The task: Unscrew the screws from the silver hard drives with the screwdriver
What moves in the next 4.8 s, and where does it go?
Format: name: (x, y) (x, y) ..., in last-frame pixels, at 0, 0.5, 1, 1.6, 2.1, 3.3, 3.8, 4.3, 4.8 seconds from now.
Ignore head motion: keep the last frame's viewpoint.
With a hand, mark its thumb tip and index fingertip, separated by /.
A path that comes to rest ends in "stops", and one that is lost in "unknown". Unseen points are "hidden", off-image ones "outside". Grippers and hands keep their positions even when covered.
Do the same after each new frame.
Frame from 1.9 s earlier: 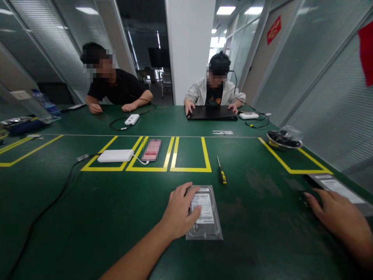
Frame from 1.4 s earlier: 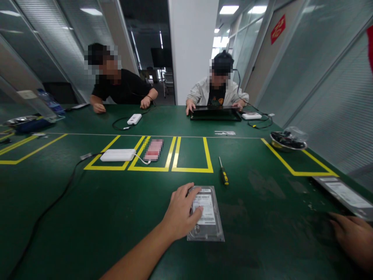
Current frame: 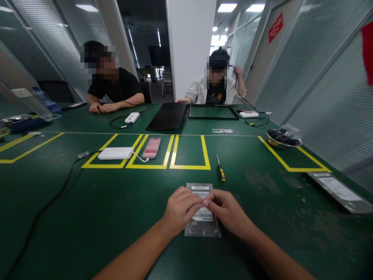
yellow and black screwdriver: (221, 170) (221, 170) (221, 170) (221, 170) (221, 170) (221, 169) (226, 175) (205, 185) (204, 185)
left hand: (202, 205)/(204, 203) (198, 204)/(201, 204) (184, 186)/(185, 188) (185, 184)/(188, 186) (186, 183)/(188, 185) (185, 185)/(187, 186) stops
right hand: (203, 200)/(206, 207) (205, 203)/(202, 207) (199, 244)/(192, 202) (198, 241)/(192, 202) (198, 243)/(192, 204) (220, 180)/(218, 175) (222, 178)/(218, 171) (204, 196)/(197, 187) (203, 196)/(196, 189)

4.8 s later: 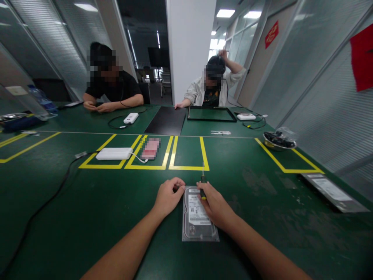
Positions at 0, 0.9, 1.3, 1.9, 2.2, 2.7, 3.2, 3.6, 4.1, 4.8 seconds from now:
yellow and black screwdriver: (203, 186) (203, 186) (203, 185) (202, 169) (194, 168) (194, 167) (192, 168) (191, 169) (190, 169) (186, 170)
right hand: (202, 197)/(195, 190) (203, 195)/(195, 190) (204, 194)/(196, 187) (201, 169)/(205, 156) (193, 169)/(195, 158) (192, 168)/(195, 158) (191, 162)/(193, 161) (190, 161)/(193, 162) (188, 164)/(190, 161) (187, 166)/(182, 161)

